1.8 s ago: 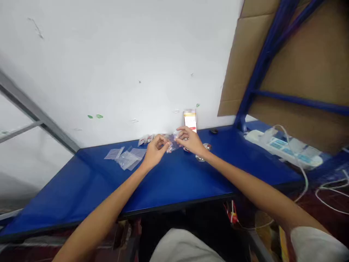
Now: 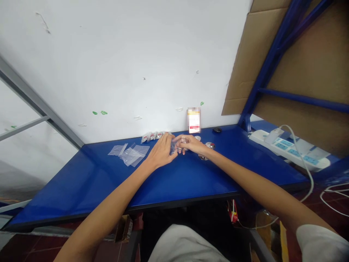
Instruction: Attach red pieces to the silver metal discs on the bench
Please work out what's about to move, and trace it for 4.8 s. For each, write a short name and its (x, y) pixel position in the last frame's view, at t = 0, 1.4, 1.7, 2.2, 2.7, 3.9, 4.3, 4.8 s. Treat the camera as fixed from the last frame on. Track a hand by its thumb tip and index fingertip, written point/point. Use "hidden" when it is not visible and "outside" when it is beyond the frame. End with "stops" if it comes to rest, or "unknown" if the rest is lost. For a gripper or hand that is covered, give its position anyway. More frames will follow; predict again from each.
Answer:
silver disc with red piece: hidden hidden hidden hidden hidden (189, 139) (187, 131) (176, 141)
left hand: (177, 150)/(177, 140) (177, 153)/(180, 141) (175, 154)/(178, 144) (174, 153)/(175, 146) (176, 153)/(177, 146) (171, 151)/(171, 144) stops
right hand: (175, 146)/(172, 142) (173, 150)/(171, 146) (175, 149)/(174, 148) (175, 148)/(176, 146) (173, 147)/(175, 145) (192, 142)/(188, 142) (186, 130)/(187, 131) (177, 144)/(177, 137)

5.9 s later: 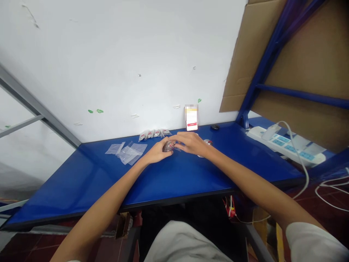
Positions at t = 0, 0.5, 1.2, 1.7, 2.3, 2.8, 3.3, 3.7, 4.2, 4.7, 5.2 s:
silver disc with red piece: hidden hidden (189, 135) (183, 129) (170, 144) (167, 148) (169, 145) (171, 145) (173, 146) (172, 145) (172, 144)
left hand: (172, 152)/(174, 142) (169, 151)/(170, 145) (168, 153)/(170, 145) (167, 150)/(167, 143) (172, 153)/(171, 148) (171, 154)/(170, 148) (174, 149)/(173, 145) (172, 140)/(168, 142) stops
right hand: (174, 145)/(167, 141) (177, 143)/(171, 144) (189, 135)/(186, 133) (183, 131)/(180, 132) (174, 148)/(171, 147) (173, 157)/(163, 153) (175, 144)/(171, 146) (174, 141)/(171, 134) (176, 137)/(173, 136) (173, 142)/(171, 138) (175, 139)/(173, 138)

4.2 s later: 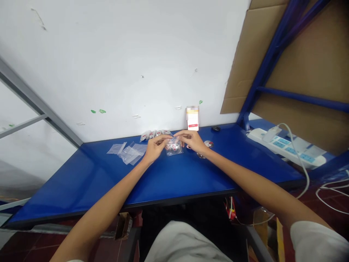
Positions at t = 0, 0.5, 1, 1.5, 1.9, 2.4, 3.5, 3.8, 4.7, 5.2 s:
right hand: (177, 138)/(174, 137) (175, 143)/(172, 139) (176, 140)/(174, 138) (175, 142)/(174, 142) (175, 142)/(173, 140) (176, 142)/(173, 139) (175, 144)/(174, 143) (175, 146)/(173, 143) (177, 141)/(175, 142) (176, 143)/(173, 136)

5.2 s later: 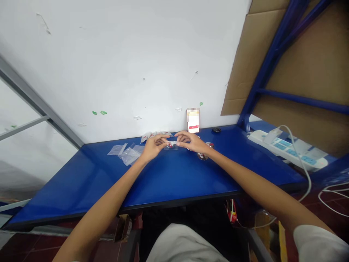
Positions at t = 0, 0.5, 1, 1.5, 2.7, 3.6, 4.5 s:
small clear zip bag: (172, 146) (173, 148) (141, 136) (143, 140) (139, 139) stops
small clear zip bag: hidden hidden hidden hidden (131, 144) (168, 141) (173, 148)
left hand: (170, 143)/(171, 137) (172, 145)/(173, 145) (139, 132)/(140, 133) (146, 137)/(144, 141) (136, 136)/(137, 135) (163, 138)/(158, 135) (174, 153)/(175, 143)
right hand: (176, 144)/(173, 137) (176, 145)/(176, 145) (181, 139)/(178, 139) (181, 140)/(178, 141) (180, 142)/(178, 143) (174, 142)/(175, 144) (172, 148)/(174, 146)

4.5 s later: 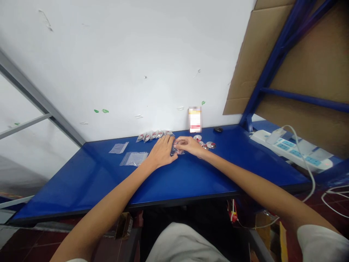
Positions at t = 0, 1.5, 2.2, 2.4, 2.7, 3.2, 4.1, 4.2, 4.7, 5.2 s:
small clear zip bag: (174, 148) (173, 147) (168, 141) (169, 142) (169, 142) (171, 144) (175, 150) (174, 151) (173, 149) (172, 146)
silver disc with red piece: hidden hidden hidden hidden (199, 132) (187, 131) (175, 147) (176, 147) (174, 148) (172, 145)
left hand: (176, 152)/(176, 142) (172, 150)/(173, 146) (165, 148)/(165, 145) (165, 149)/(166, 146) (165, 149)/(166, 145) (170, 151)/(169, 148) unknown
right hand: (174, 147)/(175, 146) (175, 146)/(176, 147) (198, 135)/(195, 134) (198, 137)/(196, 137) (199, 137)/(196, 133) (186, 133)/(184, 131) (176, 149)/(176, 147) (176, 149)/(176, 147) (177, 154)/(173, 150) (176, 148)/(177, 148)

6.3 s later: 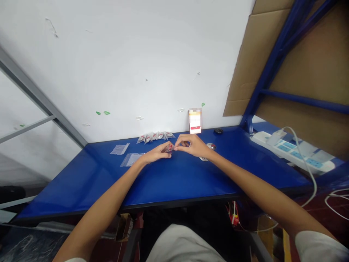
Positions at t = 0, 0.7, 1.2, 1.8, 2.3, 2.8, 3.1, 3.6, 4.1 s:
small clear zip bag: (170, 148) (172, 144) (168, 143) (173, 144) (177, 149) (176, 146) (176, 150) stops
silver disc with red piece: (169, 148) (169, 152) (165, 152) (167, 154) (169, 156) (170, 156) (170, 159) (173, 158) (173, 157)
silver disc with red piece: hidden hidden (193, 144) (188, 132) (183, 131) (183, 138) (180, 146) (178, 148) (179, 151)
left hand: (172, 157)/(174, 152) (170, 155)/(175, 149) (169, 151)/(174, 146) (168, 155)/(174, 151) (174, 159)/(180, 155) (173, 156)/(178, 156) (173, 157)/(179, 157) (175, 148)/(182, 158) (175, 147)/(182, 159)
right hand: (175, 148)/(176, 149) (180, 140)/(179, 139) (193, 147)/(191, 143) (185, 138)/(185, 131) (182, 136)/(179, 128) (184, 142)/(180, 136) (183, 145)/(180, 144) (180, 147)/(182, 148) (180, 150)/(179, 152)

